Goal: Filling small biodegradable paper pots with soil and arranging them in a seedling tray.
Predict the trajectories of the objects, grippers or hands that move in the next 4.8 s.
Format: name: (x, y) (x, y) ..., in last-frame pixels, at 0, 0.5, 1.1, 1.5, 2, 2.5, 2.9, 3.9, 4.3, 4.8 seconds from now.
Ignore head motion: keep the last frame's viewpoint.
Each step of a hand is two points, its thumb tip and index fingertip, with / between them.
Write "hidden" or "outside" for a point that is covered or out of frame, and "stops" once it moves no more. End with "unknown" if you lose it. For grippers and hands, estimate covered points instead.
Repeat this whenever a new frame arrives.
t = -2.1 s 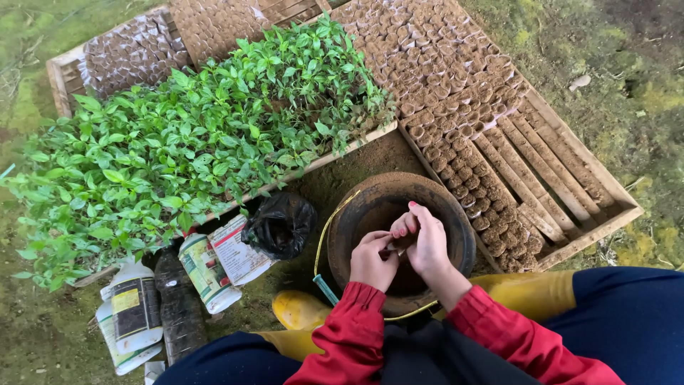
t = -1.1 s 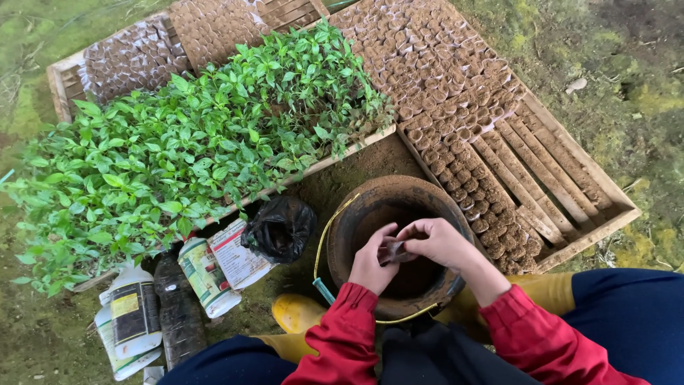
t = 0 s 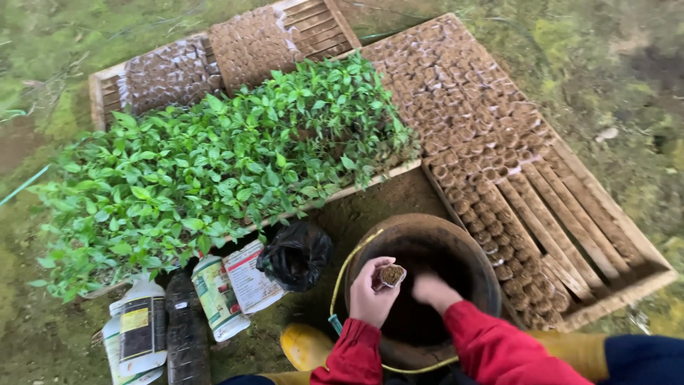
small seedling pot: (390, 276) (395, 270) (402, 283) (406, 285) (404, 288) (406, 287) (410, 290) (430, 288) (428, 287) (402, 273)
left hand: (401, 279)/(394, 263) (404, 277)/(402, 260) (400, 289)/(407, 269) (410, 288)/(414, 272) (412, 286)/(413, 275) (415, 288)/(415, 276) (425, 297)/(419, 279) (447, 297)/(441, 277) (446, 295)/(438, 276) (419, 278)/(409, 257)
right hand: (415, 285)/(405, 266) (411, 322)/(411, 320) (409, 280)/(411, 269) (404, 285)/(413, 271) (405, 281)/(416, 266) (410, 282)/(421, 264) (433, 246)/(433, 267) (453, 254)/(450, 264) (451, 277)/(426, 271) (416, 313)/(416, 315)

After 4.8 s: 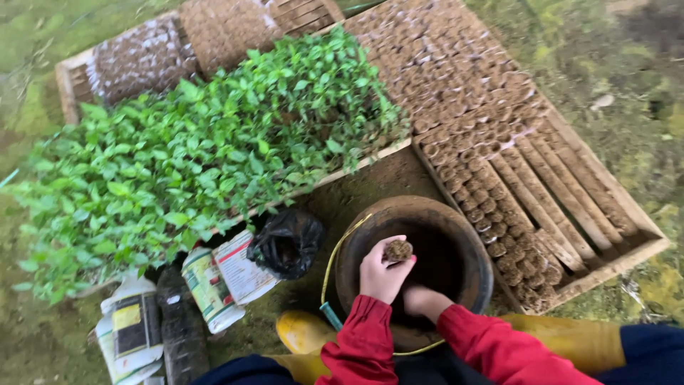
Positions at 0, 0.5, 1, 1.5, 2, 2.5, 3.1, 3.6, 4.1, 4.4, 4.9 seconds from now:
small seedling pot: (398, 251) (399, 252) (406, 260) (400, 265) (407, 268) (500, 250) (548, 275) (547, 279) (537, 280) (545, 282) hidden
left hand: (415, 255)/(404, 235) (420, 259)/(407, 237) (417, 268)/(412, 248) (410, 267)/(413, 246) (410, 274)/(406, 239) (427, 272)/(403, 255) (446, 276)/(450, 264) (451, 277)/(454, 263) (447, 270)/(452, 256) (437, 246)/(440, 230) (375, 235)/(382, 267)
right hand: (413, 289)/(414, 291) (427, 281)/(418, 276) (433, 265)/(407, 237) (437, 289)/(396, 249) (419, 280)/(403, 255) (510, 260)/(494, 240) (562, 280)/(549, 279) (560, 295)/(546, 279) (557, 298)/(534, 276) (561, 279)/(548, 270) (429, 260)/(428, 249)

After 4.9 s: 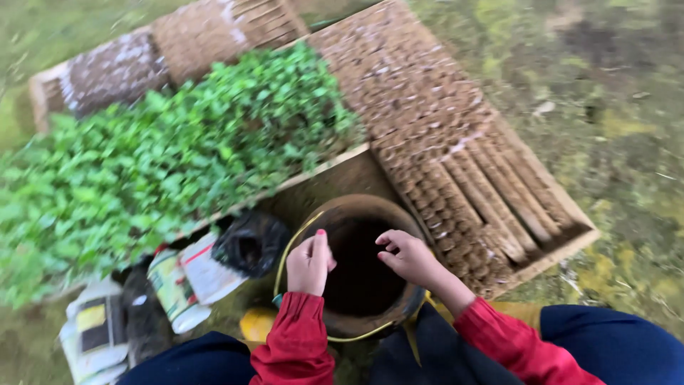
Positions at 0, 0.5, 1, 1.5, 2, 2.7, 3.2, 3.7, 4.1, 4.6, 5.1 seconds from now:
small seedling pot: hidden hidden hidden hidden (269, 240) (304, 246) (335, 241) (361, 252) (362, 250) (350, 245) (338, 250)
black bucket with yellow handle: (356, 266) (356, 266) (356, 266) (356, 266) (356, 266) (356, 266) (368, 269) (372, 258) stops
left hand: (324, 231)/(332, 261) (229, 263)/(228, 246) (114, 290)/(102, 275) (121, 288)/(117, 272) (138, 282)/(135, 265) (300, 243)/(303, 241) (322, 240)/(330, 236) (352, 249)/(358, 244) (356, 250)/(362, 246) (346, 252)/(339, 256) (332, 245)/(330, 246)
right hand: (380, 254)/(379, 244) (340, 242)/(343, 241) (286, 254)/(284, 257) (292, 256)/(289, 257) (290, 242)/(274, 243) (327, 264)/(304, 256) (414, 266)/(424, 268) (420, 236)/(432, 217) (370, 253)/(368, 257) (359, 249)/(357, 250) (387, 281)/(390, 270)

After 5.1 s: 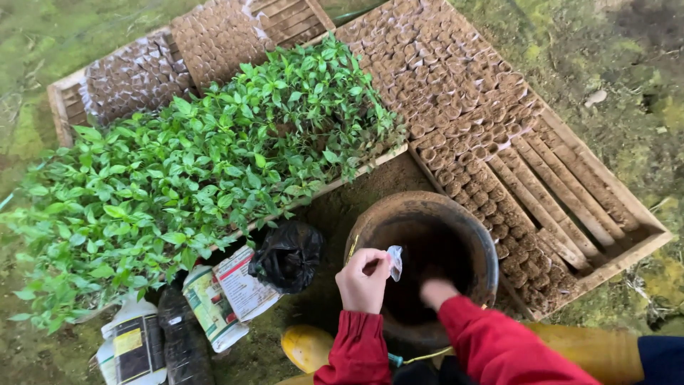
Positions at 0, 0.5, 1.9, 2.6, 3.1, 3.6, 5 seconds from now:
small seedling pot: (393, 262) (389, 270) (407, 273) (398, 270) (369, 266) (379, 263) (401, 273)
left hand: (386, 256)/(385, 258) (376, 268)/(374, 273) (409, 282)/(408, 271) (399, 277)/(397, 260) (371, 269)/(365, 250) (379, 269)/(377, 249) (402, 274)/(403, 253)
right hand: (428, 287)/(428, 274) (408, 295)/(405, 294) (422, 236)/(418, 259) (405, 269)/(400, 250) (374, 257)/(369, 252) (400, 298)/(394, 295) (408, 260)/(415, 257)

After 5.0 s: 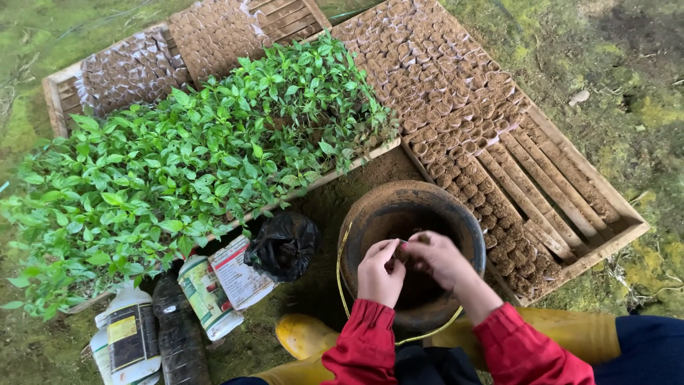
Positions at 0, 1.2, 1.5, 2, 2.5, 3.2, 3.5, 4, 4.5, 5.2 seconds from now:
small seedling pot: (394, 260) (403, 260) (396, 256) (380, 252) (393, 257) (398, 260) (402, 261) (399, 257) (400, 260) (402, 266)
left hand: (395, 261)/(396, 241) (407, 270)/(409, 253) (400, 267)/(397, 250) (388, 259)/(381, 243) (396, 266)/(394, 250) (405, 270)/(402, 251) (411, 274)/(406, 249) (416, 268)/(406, 244) (412, 269)/(403, 249) (407, 280)/(400, 243)
right hand: (401, 248)/(408, 245) (418, 221)/(410, 247) (416, 223)/(400, 219) (401, 284)/(394, 278) (417, 235)/(412, 233) (410, 222)/(401, 234) (412, 236)/(416, 224) (405, 247)/(410, 236) (409, 232)/(392, 246) (423, 279)/(414, 268)

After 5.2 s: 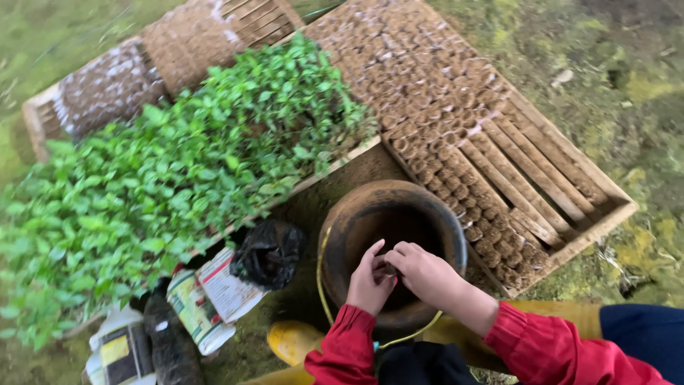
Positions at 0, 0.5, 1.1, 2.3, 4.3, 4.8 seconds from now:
small seedling pot: (386, 265) (532, 222) (524, 247) (537, 250) hidden hidden
left hand: (393, 278)/(383, 241) (400, 281)/(400, 257) (410, 282)/(411, 262) (410, 285)/(416, 265) unknown
right hand: (407, 277)/(397, 267) (537, 231)/(526, 223) (527, 251)/(523, 249) (548, 248)/(534, 251) (452, 230)/(459, 232) (403, 268)/(398, 266)

